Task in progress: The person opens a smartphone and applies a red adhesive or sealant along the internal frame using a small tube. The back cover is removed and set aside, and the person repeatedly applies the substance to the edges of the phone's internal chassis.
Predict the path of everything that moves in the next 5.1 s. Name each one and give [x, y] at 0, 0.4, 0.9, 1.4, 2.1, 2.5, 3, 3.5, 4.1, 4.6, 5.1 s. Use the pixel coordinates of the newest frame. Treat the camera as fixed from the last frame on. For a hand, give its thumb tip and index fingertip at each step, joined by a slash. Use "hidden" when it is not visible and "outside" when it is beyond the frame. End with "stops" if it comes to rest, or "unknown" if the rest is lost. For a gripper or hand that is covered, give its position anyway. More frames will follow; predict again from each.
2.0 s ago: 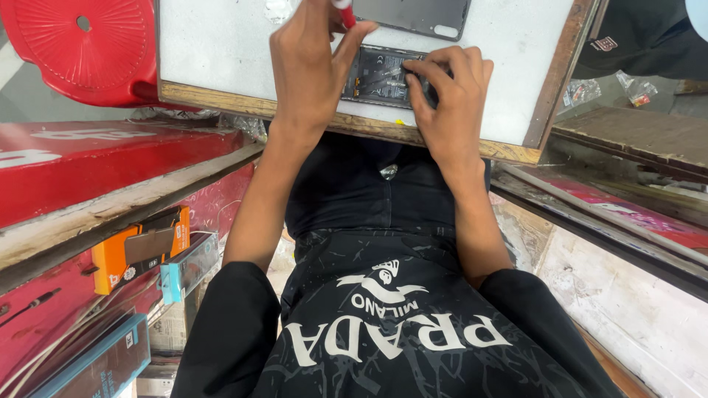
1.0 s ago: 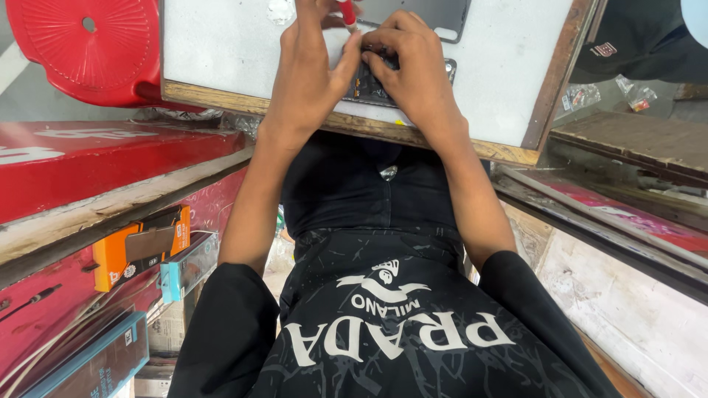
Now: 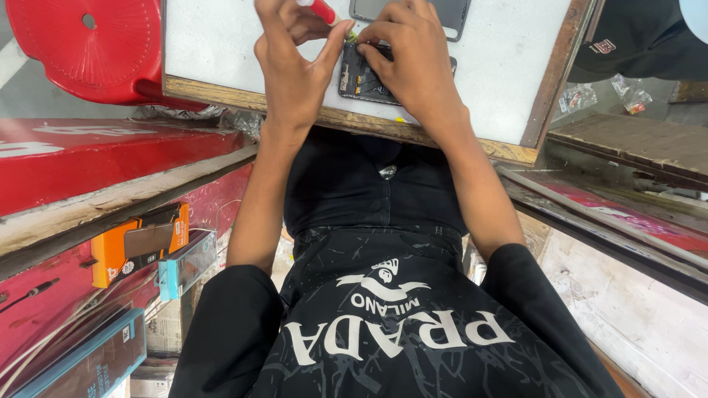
red and white precision screwdriver: [325, 13] [312, 12] [346, 18] [351, 11] [345, 20] [348, 14] [336, 13] [351, 21] [343, 11] [341, 15] [348, 8]
left hand: [347, 20]/outside [335, 17]/outside [352, 30]/outside [358, 25]/outside [361, 25]/outside [355, 25]/outside [354, 26]/outside [360, 32]/[345, 3] [357, 17]/outside [362, 19]/[334, 2] [352, 22]/outside
right hand: [361, 49]/[364, 37] [372, 35]/[373, 29] [414, 24]/[413, 10] [360, 93]/[352, 71] [359, 95]/[351, 70] [360, 93]/[352, 70] [359, 95]/[352, 72] [360, 91]/[353, 69] [369, 88]/[351, 69] [364, 64]/[364, 42] [363, 51]/[363, 38]

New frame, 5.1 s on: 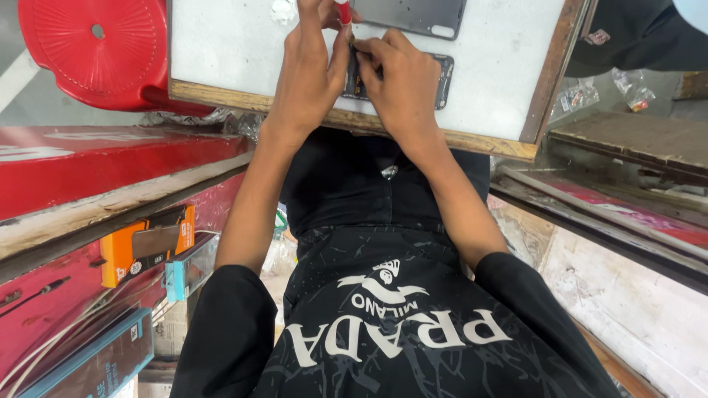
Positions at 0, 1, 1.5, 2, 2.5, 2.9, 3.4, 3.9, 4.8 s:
red and white precision screwdriver: [344, 14] [337, 21] [339, 16] [338, 21] [331, 18] [316, 24] [324, 35] [340, 49] [345, 47]
left hand: [348, 27]/outside [357, 27]/outside [352, 24]/[339, 9] [355, 30]/outside [345, 26]/[318, 3] [333, 32]/outside [341, 46]/[306, 8] [345, 63]/[340, 17] [357, 54]/[342, 12]
right hand: [360, 56]/[359, 44] [356, 57]/[356, 47] [355, 56]/[355, 46] [356, 55]/[358, 43] [348, 50]/[355, 42] [348, 48]/[357, 44] [402, 6]/[400, 21] [423, 2]/[439, 23] [386, 63]/[382, 54]

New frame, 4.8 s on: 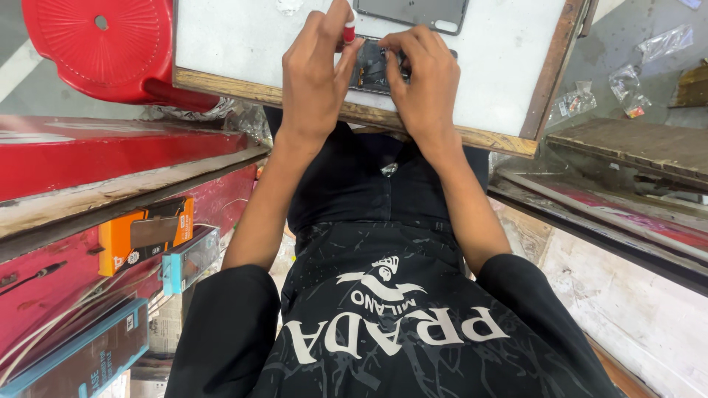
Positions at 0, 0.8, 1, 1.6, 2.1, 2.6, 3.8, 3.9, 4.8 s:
red and white precision screwdriver: [348, 33] [344, 30] [336, 25] [344, 23] [339, 25] [330, 20] [332, 21] [339, 24] [339, 23]
left hand: [360, 41]/outside [353, 43]/outside [354, 30]/outside [356, 32]/outside [352, 38]/[335, 4] [350, 29]/outside [351, 37]/outside [352, 36]/outside [351, 37]/outside
right hand: [388, 52]/[385, 43] [387, 54]/[382, 49] [385, 54]/[380, 49] [387, 54]/[382, 48] [383, 61]/[376, 51] [369, 54]/[362, 42] [368, 60]/[359, 42] [368, 60]/[359, 44] [373, 60]/[364, 42]

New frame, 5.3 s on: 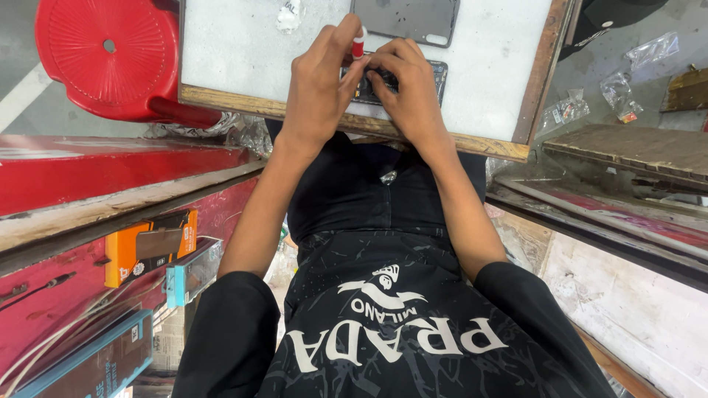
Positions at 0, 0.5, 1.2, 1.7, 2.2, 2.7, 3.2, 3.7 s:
red and white precision screwdriver: [357, 49] [352, 47] [357, 51] [344, 43] [353, 49] [352, 38] [342, 39] [349, 37]
left hand: [368, 57]/[362, 14] [365, 56]/[344, 16] [365, 57]/[351, 22] [362, 49]/[332, 12] [366, 52]/[343, 14] [360, 54]/[347, 20] [360, 45]/[332, 5] [359, 52]/[342, 16]

